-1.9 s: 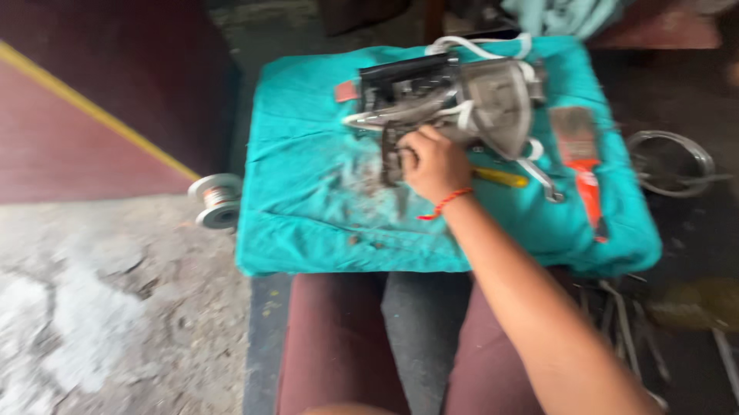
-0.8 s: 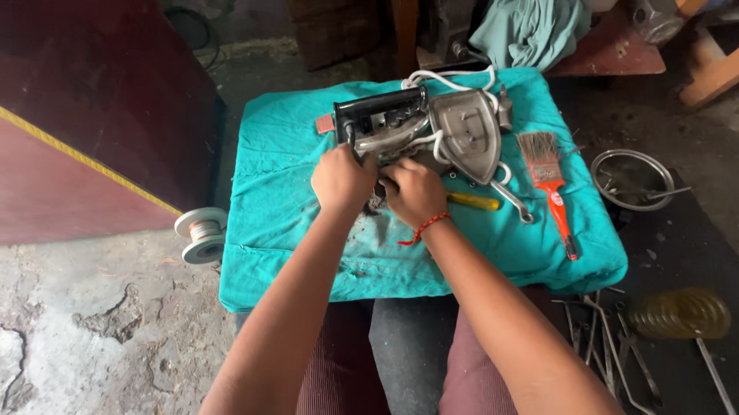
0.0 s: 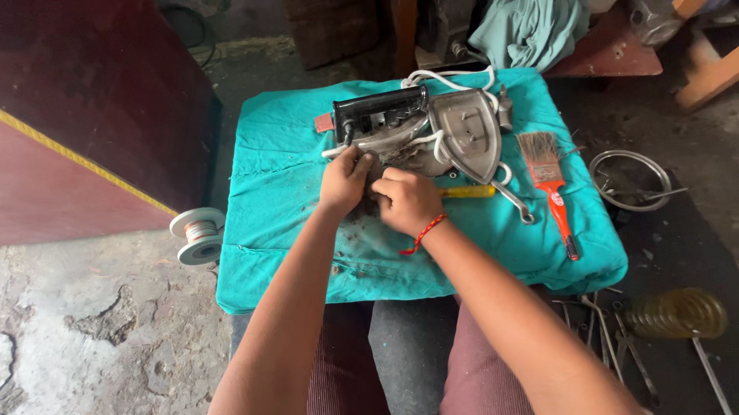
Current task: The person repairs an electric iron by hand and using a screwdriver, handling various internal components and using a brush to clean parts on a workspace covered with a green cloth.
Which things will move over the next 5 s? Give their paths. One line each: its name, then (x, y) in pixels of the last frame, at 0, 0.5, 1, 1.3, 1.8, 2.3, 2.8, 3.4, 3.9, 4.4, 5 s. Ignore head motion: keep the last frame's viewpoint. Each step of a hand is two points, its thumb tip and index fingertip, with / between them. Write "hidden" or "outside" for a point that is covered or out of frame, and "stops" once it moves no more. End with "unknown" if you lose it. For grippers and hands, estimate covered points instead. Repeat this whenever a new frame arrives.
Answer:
yellow-handled screwdriver: (458, 193) (466, 194) (462, 185) (483, 192) (410, 134) (399, 150) (384, 165) (421, 188) (437, 189) (347, 92) (328, 112)
orange-handled paintbrush: (550, 189) (550, 189) (550, 189) (550, 189) (550, 189) (550, 189) (550, 189) (552, 184) (550, 130) (424, 144) (361, 151)
rusty heating element plate: (371, 182) (374, 188) (371, 186) (373, 181) (363, 166) (328, 154) (310, 157) (350, 183) hidden hidden hidden
left hand: (371, 156)/(365, 162) (373, 157)/(367, 164) (371, 159)/(366, 167) (369, 157)/(366, 165) (368, 169)/(359, 154) (329, 156)/(317, 153) (311, 159)/(303, 159) (357, 186)/(360, 154) (411, 186)/(419, 183) (331, 133)/(340, 112) (308, 134)/(304, 124)
right hand: (384, 194)/(378, 192) (390, 183)/(385, 180) (386, 180)/(383, 178) (402, 170)/(400, 167) (412, 138)/(412, 133) (409, 162)/(411, 152) (400, 172)/(402, 160) (572, 196)/(552, 195) (538, 134)/(553, 114) (395, 156)/(402, 147) (347, 165)/(346, 148)

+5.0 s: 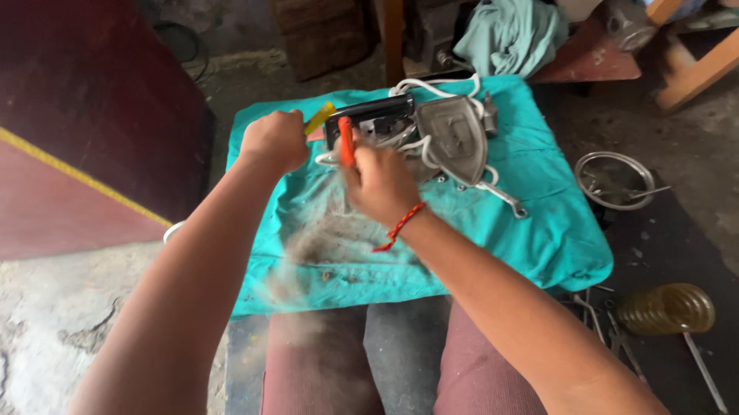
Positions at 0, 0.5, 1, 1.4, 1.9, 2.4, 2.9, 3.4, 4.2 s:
yellow-handled screwdriver: (316, 120) (327, 171) (325, 171) (321, 168) (415, 167) (432, 170) (398, 178) (416, 192) (467, 224)
orange-handled paintbrush: (348, 156) (295, 213) (439, 139) (533, 104) (503, 158) stops
thin grey-brown insulating sheet: (423, 172) (423, 172) (423, 172) (423, 172) (423, 172) (423, 172) (423, 172) (423, 172) (410, 160)
left hand: (297, 142)/(293, 132) (314, 193)/(304, 179) (310, 194)/(305, 174) (308, 186)/(299, 175) (390, 166)/(404, 158) (358, 145)/(372, 151) (342, 154)/(363, 164) (354, 169)/(364, 165) (366, 178)/(363, 154)
right hand: (335, 171)/(334, 154) (324, 215)/(304, 211) (419, 140)/(428, 128) (535, 126)/(534, 114) (459, 138)/(432, 153) (445, 195)/(436, 180) (416, 201)/(404, 181) (437, 209)/(429, 194) (419, 174)/(419, 176)

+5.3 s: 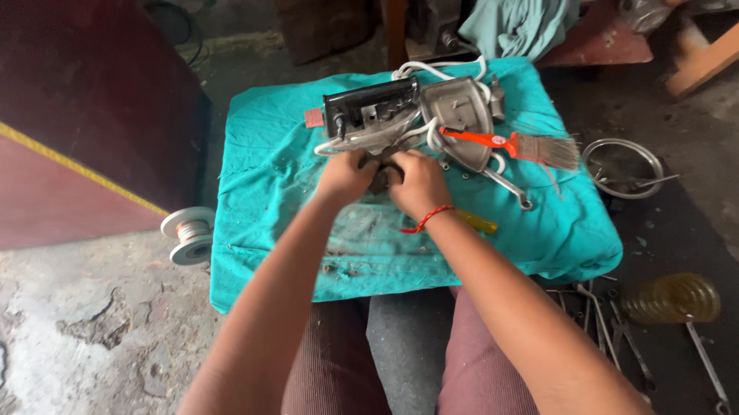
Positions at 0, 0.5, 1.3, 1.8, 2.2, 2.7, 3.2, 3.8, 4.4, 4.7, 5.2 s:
yellow-handled screwdriver: (470, 219) (470, 219) (470, 219) (470, 219) (470, 219) (470, 219) (470, 219) (407, 179) (489, 190) (483, 176) (486, 170)
rusty heating element plate: (374, 175) (358, 191) (357, 180) (356, 186) (355, 184) (360, 164) (361, 168) (365, 167) (375, 167) (378, 176) (377, 176)
thin grey-brown insulating sheet: (389, 171) (368, 178) (369, 165) (366, 175) (367, 169) (423, 144) (415, 153) (411, 148) (411, 148) (411, 148) hidden
left hand: (375, 163)/(370, 162) (363, 166)/(369, 170) (357, 164)/(364, 165) (358, 165)/(364, 164) (356, 165)/(362, 163) (348, 162)/(355, 165) (359, 168)/(356, 162) (356, 159)/(357, 169) (369, 150)/(375, 160) stops
right hand: (389, 171)/(387, 164) (386, 171)/(375, 163) (382, 190)/(373, 189) (378, 182)/(376, 184) (375, 202)/(370, 202) (434, 128)/(430, 122) (417, 175)/(417, 154) (411, 185)/(414, 180) (400, 174)/(405, 171) (394, 173)/(410, 180) (393, 169)/(410, 177)

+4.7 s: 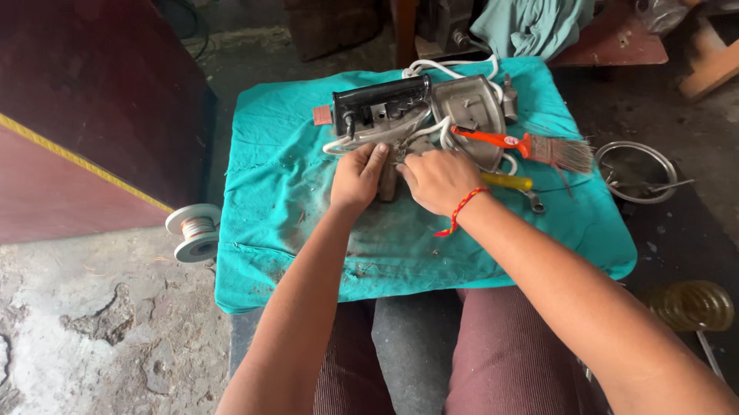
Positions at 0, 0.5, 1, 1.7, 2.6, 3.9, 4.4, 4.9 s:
yellow-handled screwdriver: (500, 180) (503, 173) (502, 164) (496, 168) (490, 197) stops
left hand: (384, 145)/(388, 163) (382, 146)/(386, 162) (379, 149)/(381, 160) (377, 152)/(381, 160) (391, 159)/(375, 162) stops
right hand: (404, 173)/(420, 181) (403, 168)/(420, 177) (413, 159)/(412, 154) (409, 169)/(405, 169) (409, 160)/(410, 156) (407, 153)/(411, 153) stops

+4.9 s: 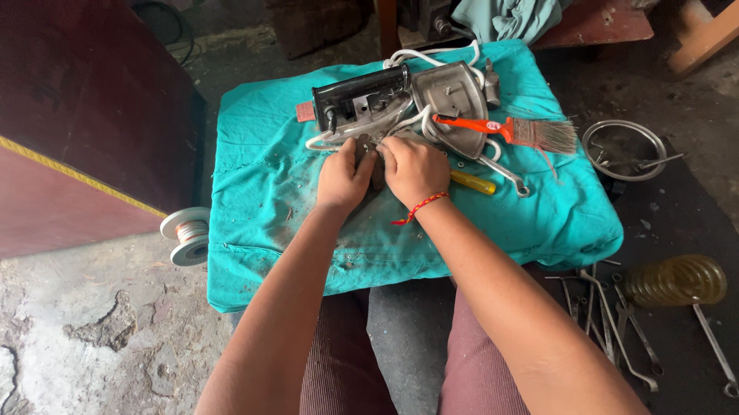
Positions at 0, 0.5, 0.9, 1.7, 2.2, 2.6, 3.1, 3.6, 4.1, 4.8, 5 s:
yellow-handled screwdriver: (466, 180) (461, 185) (467, 171) (478, 129) (480, 146) (478, 152) (474, 157) (472, 148) (472, 168) (475, 164) (468, 170)
left hand: (373, 153)/(359, 156) (375, 153)/(362, 155) (372, 151)/(358, 157) (369, 152)/(371, 144) (369, 156)/(370, 160) (370, 155)/(371, 155) (365, 149)/(365, 151) (357, 147)/(359, 155) stops
right hand: (382, 145)/(387, 145) (379, 139)/(383, 141) (387, 142)/(383, 134) (402, 145)/(388, 138) (406, 156)/(389, 146) (402, 158)/(389, 150) (387, 150)/(392, 153) (388, 155)/(389, 156) (391, 173)/(393, 172) (390, 164)/(394, 165) (388, 178)/(391, 178)

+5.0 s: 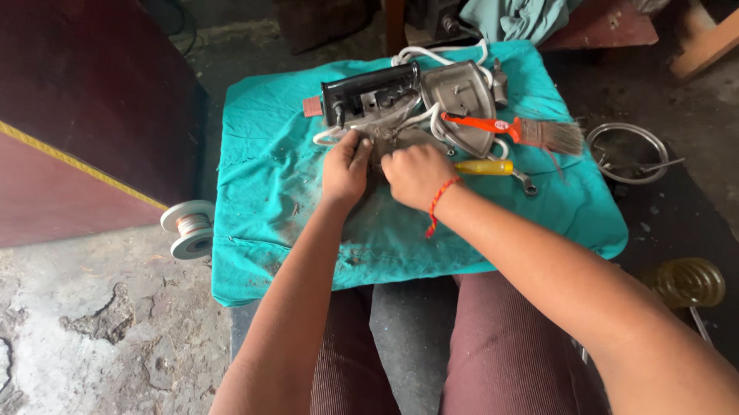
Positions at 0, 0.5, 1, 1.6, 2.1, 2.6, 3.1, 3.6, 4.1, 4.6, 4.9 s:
right hand: (395, 173)/(398, 174) (392, 153)/(395, 145) (393, 159)/(389, 153) (404, 152)/(387, 135) (407, 159)/(388, 146) (402, 163)/(388, 162) (405, 159)/(392, 157) (400, 168)/(387, 168) (399, 168)/(385, 166) (404, 163)/(390, 161) (402, 165)/(390, 162)

